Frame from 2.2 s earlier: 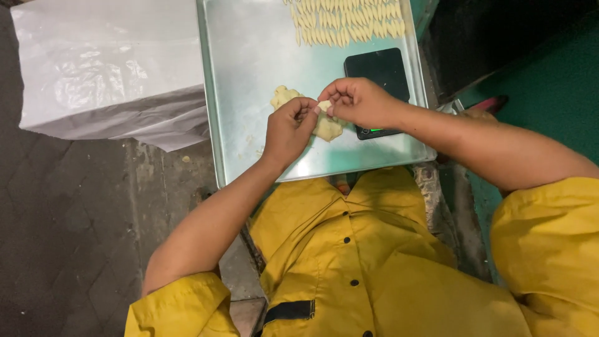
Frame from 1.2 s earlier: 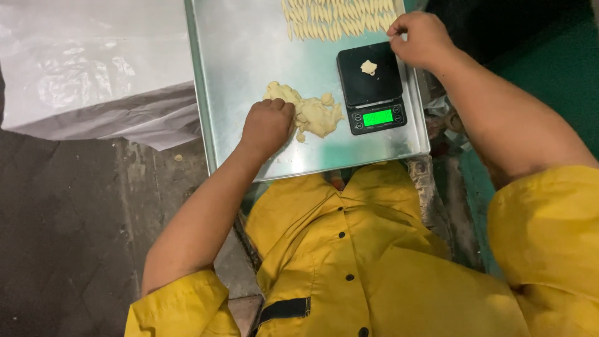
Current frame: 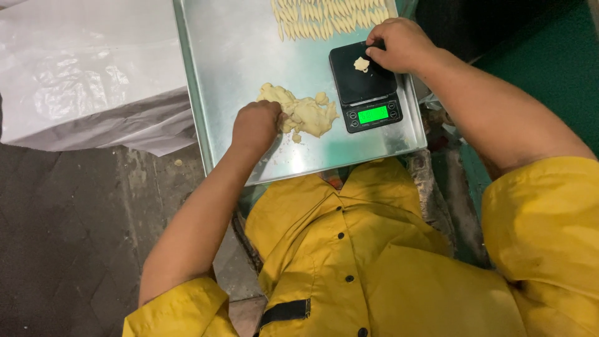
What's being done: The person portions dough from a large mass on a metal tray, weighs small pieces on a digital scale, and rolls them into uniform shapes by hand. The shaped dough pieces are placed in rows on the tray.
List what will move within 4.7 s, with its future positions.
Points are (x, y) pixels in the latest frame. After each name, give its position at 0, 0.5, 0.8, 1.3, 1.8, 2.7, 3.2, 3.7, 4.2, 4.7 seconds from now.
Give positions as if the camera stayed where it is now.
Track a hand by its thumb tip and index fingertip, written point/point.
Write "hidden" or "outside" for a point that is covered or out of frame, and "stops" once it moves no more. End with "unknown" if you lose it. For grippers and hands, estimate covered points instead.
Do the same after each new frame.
small dough piece: (361, 64) (360, 63) (361, 66) (316, 107) (335, 85) (350, 79) (349, 78) (314, 102) (309, 100) (327, 81)
left hand: (277, 117)/(270, 125) (280, 110)/(270, 119) (282, 109)/(274, 115) (310, 113)/(312, 112) (297, 112)/(301, 116) (269, 115)/(274, 109) (270, 114)/(276, 108) (310, 104)/(307, 92) (306, 103)/(306, 94) (299, 104)/(300, 97)
right hand: (367, 51)/(370, 41) (364, 57)/(364, 46) (361, 75)/(358, 63) (316, 115)/(311, 104) (331, 92)/(326, 89) (363, 54)/(363, 42) (351, 83)/(348, 67) (310, 108)/(307, 101) (304, 107)/(300, 100) (324, 85)/(316, 82)

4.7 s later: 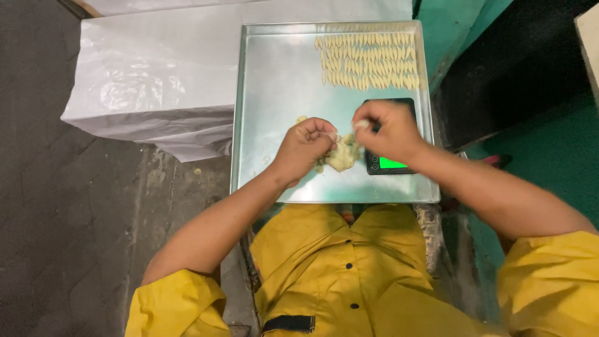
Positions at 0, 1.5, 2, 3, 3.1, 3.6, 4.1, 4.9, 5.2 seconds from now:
small dough piece: (361, 124) (401, 77) (401, 77) (400, 77) (408, 66) (408, 65) (418, 58) (404, 84) (385, 93)
small dough piece: (336, 138) hidden hidden hidden hidden hidden hidden hidden (274, 103)
left hand: (334, 138)/(336, 132) (280, 98)/(281, 104) (268, 92)/(278, 93) (251, 89)/(266, 97) (248, 89)/(262, 83) (243, 87)/(259, 89) (246, 90)/(259, 86) (259, 92)/(264, 79) (278, 103)/(283, 100)
right hand: (359, 127)/(353, 122) (392, 79)/(392, 81) (398, 76)/(388, 78) (404, 75)/(395, 70) (406, 71)/(401, 58) (412, 66)/(404, 54) (421, 60)/(412, 51) (409, 69)/(399, 60) (386, 92)/(379, 90)

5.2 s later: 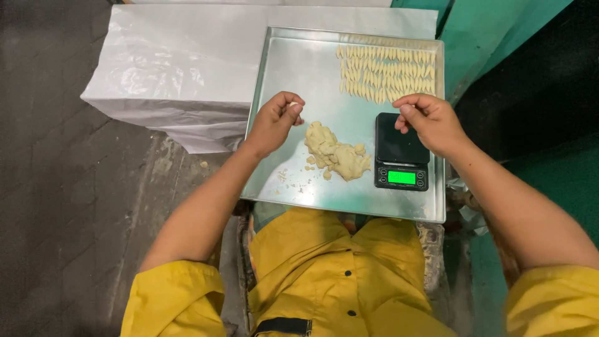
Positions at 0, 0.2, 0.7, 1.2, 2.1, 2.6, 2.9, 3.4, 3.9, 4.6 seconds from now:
small dough piece: (402, 108) (401, 108) (388, 122) (381, 132) (392, 119) (403, 109) (410, 104) (407, 106) (404, 107) (405, 100)
small dough piece: (294, 105) (303, 107) (312, 119) (317, 131) hidden hidden hidden hidden (292, 105) (299, 107)
left hand: (298, 105)/(303, 103) (300, 109)/(309, 100) (312, 121)/(324, 115) (318, 135)/(328, 129) (302, 112)/(313, 114) (294, 103)/(304, 112) (292, 103)/(301, 104) (294, 100)/(300, 114) (290, 108)/(304, 104) (301, 107)/(308, 100)
right hand: (404, 107)/(398, 104) (400, 111)/(391, 98) (389, 126)/(378, 120) (382, 134)/(373, 129) (395, 119)/(384, 119) (401, 110)/(392, 112) (408, 106)/(397, 104) (413, 98)/(402, 103) (417, 100)/(403, 96) (408, 102)/(399, 94)

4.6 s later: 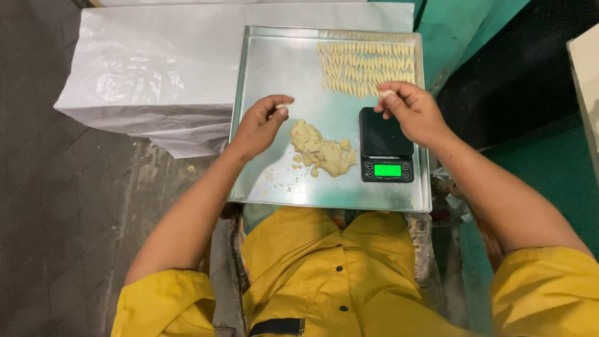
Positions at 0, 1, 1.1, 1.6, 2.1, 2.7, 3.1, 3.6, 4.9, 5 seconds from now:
small dough piece: (387, 94) (389, 92) (386, 97) (379, 78) (304, 120) hidden hidden hidden hidden (290, 120)
small dough piece: (282, 107) (285, 107) (286, 104) (292, 91) (298, 77) hidden hidden hidden hidden (293, 84)
left hand: (283, 107)/(290, 99) (277, 104)/(290, 100) (278, 107)/(292, 102) (292, 85)/(305, 85) (254, 96)/(292, 63) (263, 127)/(297, 79) (258, 115)/(303, 74) (257, 113)/(297, 82) (251, 112)/(291, 75) (245, 107)/(291, 74)
right hand: (389, 95)/(380, 89) (392, 95)/(378, 84) (392, 98)/(377, 88) (383, 80)/(382, 70) (314, 103)/(317, 67) (296, 95)/(333, 62) (294, 130)/(307, 75) (293, 100)/(304, 71) (302, 85)/(302, 58) (308, 81)/(301, 58)

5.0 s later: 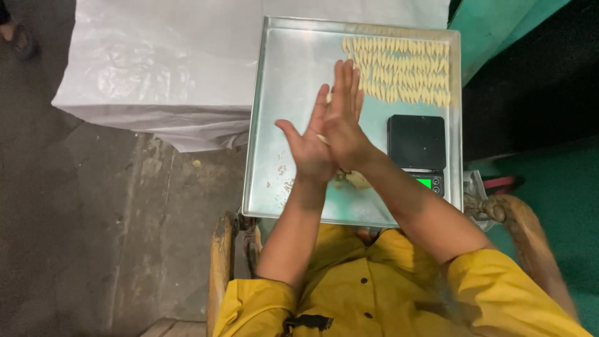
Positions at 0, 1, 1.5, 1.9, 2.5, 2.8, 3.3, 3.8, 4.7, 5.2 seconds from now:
small dough piece: (328, 97) hidden hidden hidden hidden (339, 150) (338, 151) (337, 151) hidden hidden
left hand: (274, 123)/(325, 84) (295, 108)/(298, 105) (330, 126)/(340, 113) (297, 139)/(309, 92) (302, 138)/(354, 76) (284, 126)/(340, 96) (281, 128)/(308, 95) (281, 127)/(331, 95) (270, 112)/(290, 104) (283, 110)/(289, 109)
right hand: (350, 98)/(340, 68) (343, 60)/(347, 60) (340, 80)/(328, 65) (354, 142)/(351, 93) (344, 117)/(360, 76) (408, 90)/(377, 54) (318, 157)/(323, 108) (402, 74)/(354, 57) (343, 72)/(345, 75) (352, 66)/(336, 67)

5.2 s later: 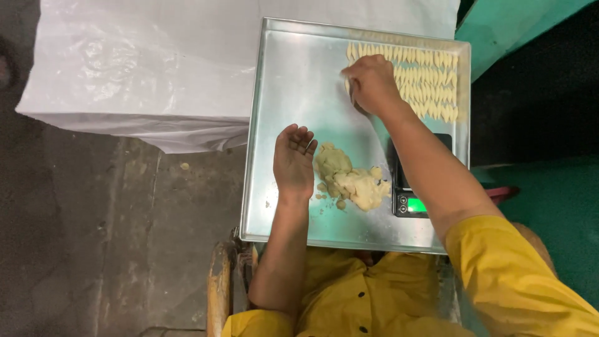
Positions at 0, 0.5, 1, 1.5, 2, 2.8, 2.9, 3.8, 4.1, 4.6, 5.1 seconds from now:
small dough lump: hidden hidden hidden (363, 173) (409, 157) (431, 157) (431, 157) (431, 157) (431, 156) (413, 172) (440, 151)
left hand: (287, 131)/(294, 130) (293, 134)/(299, 129) (374, 206)/(359, 160) (372, 189)/(360, 174) (366, 185)/(359, 177) (390, 203)/(378, 176) (388, 201)/(376, 176) (397, 185)/(382, 166) (404, 179)/(392, 159) (405, 175)/(403, 163) (396, 185)/(397, 190)
right hand: (358, 76)/(341, 76) (364, 81)/(350, 77) (361, 189)/(362, 172) (367, 177)/(364, 173) (407, 165)/(405, 158) (452, 145)/(444, 139) (455, 144)/(449, 137) (444, 149)/(440, 141) (431, 167)/(432, 150) (417, 178)/(416, 173) (431, 157)/(430, 151)

